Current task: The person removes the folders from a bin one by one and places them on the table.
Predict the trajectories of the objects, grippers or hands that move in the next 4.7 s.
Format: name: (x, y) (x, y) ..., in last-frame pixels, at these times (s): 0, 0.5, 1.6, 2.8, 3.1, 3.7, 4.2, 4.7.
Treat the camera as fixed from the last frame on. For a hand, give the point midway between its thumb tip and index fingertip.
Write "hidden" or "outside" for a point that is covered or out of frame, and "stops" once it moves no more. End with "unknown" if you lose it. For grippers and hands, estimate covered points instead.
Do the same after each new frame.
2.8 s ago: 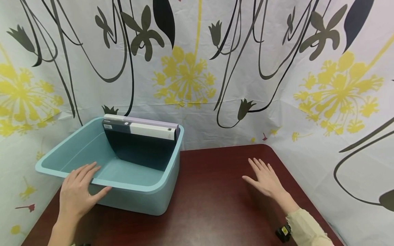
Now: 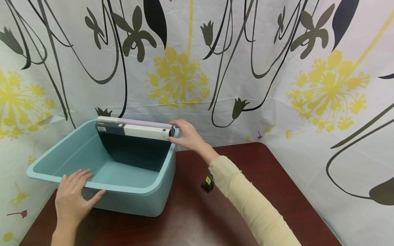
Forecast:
black folder with white and gray spine: (134, 145) (134, 145) (133, 144) (127, 149) (127, 148) (131, 142) (128, 134) (125, 127)
right hand: (172, 131) (167, 134) (164, 132) (153, 137) (153, 136) (157, 129) (162, 124) (165, 120)

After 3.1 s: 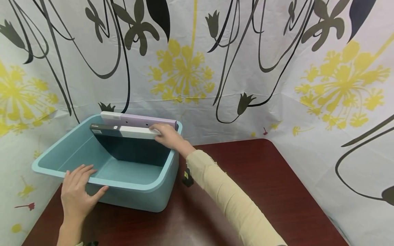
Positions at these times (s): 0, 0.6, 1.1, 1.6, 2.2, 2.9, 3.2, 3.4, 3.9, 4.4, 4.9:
black folder with white and gray spine: (130, 145) (133, 138) (131, 131) (127, 123) (126, 110) (134, 96) (142, 90) (144, 85) (159, 75) (174, 77) (190, 81)
right hand: (156, 133) (160, 125) (165, 120) (168, 116) (176, 112) (190, 106) (198, 104) (205, 102) (227, 100) (242, 107) (255, 114)

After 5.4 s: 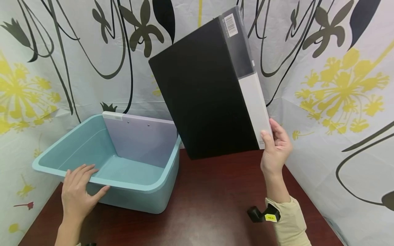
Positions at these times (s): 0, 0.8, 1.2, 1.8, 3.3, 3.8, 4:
black folder with white and gray spine: (211, 92) (223, 110) (224, 119) (225, 130) (216, 156) (214, 160) (213, 162)
right hand: (269, 125) (276, 137) (275, 142) (272, 150) (256, 167) (252, 169) (251, 171)

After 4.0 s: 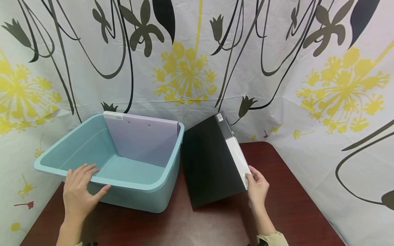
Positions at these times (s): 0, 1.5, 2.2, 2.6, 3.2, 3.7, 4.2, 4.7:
black folder with white and gray spine: (213, 161) (206, 172) (206, 174) (206, 175) stops
right hand: (252, 170) (242, 180) (239, 183) (238, 185) (238, 188) (237, 190) (238, 191) (242, 186)

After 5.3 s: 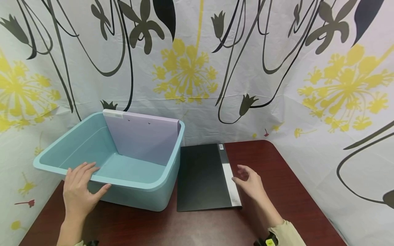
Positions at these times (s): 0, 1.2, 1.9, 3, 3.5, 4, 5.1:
right hand: (239, 172) (221, 143) (211, 132) (193, 121) (183, 119) (178, 121) (172, 122)

